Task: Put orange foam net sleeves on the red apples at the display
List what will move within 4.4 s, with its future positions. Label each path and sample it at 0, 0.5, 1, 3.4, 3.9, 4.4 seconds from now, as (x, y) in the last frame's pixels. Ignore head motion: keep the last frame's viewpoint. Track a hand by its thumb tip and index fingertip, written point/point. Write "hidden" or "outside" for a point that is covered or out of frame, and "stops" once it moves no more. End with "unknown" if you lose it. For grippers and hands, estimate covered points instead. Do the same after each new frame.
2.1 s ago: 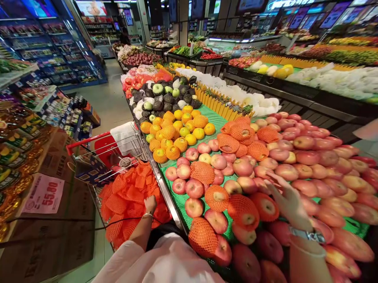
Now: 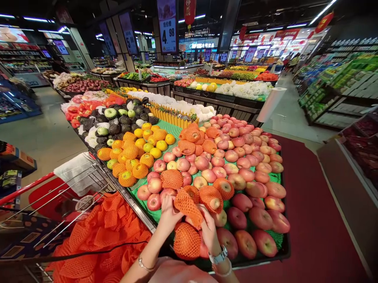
orange foam net sleeve: (188, 208) (189, 208) (186, 214) hidden hidden (178, 205)
left hand: (184, 208)/(179, 202) (183, 209)/(183, 208) (173, 211)/(173, 221) unknown
right hand: (200, 214)/(192, 209) (195, 210)/(192, 211) (203, 208)/(201, 207) unknown

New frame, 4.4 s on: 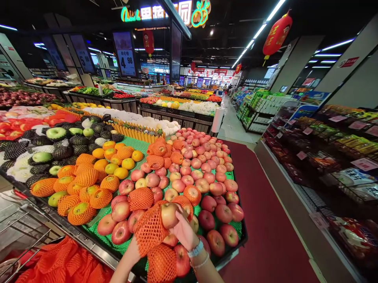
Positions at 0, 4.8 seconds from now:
orange foam net sleeve: (151, 228) (167, 218)
red-yellow apple: (169, 215) (167, 222)
left hand: (151, 231)/(153, 229) (152, 223)/(156, 214)

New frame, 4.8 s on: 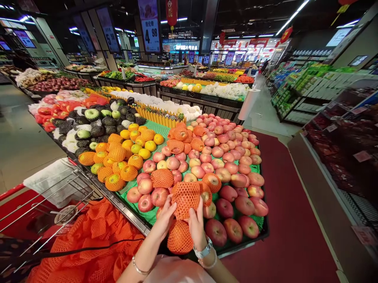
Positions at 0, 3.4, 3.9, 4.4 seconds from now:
orange foam net sleeve: (186, 198) (184, 208) (185, 208) (171, 204)
red-yellow apple: (186, 201) (184, 208) (185, 208) (171, 204)
left hand: (173, 200)/(176, 193) (175, 200)/(176, 197) (178, 200)/(184, 198) (162, 196)/(170, 196)

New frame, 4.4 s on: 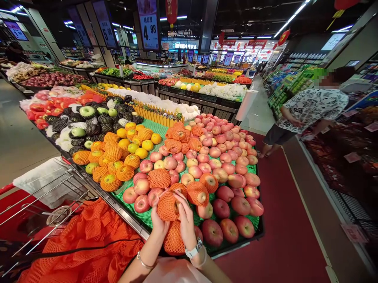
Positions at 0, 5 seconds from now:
orange foam net sleeve: (168, 205) (193, 134)
red-yellow apple: (168, 205) (193, 134)
left hand: (160, 197)/(168, 197) (111, 250)/(113, 247)
right hand: (178, 205)/(173, 194) (185, 136)/(190, 132)

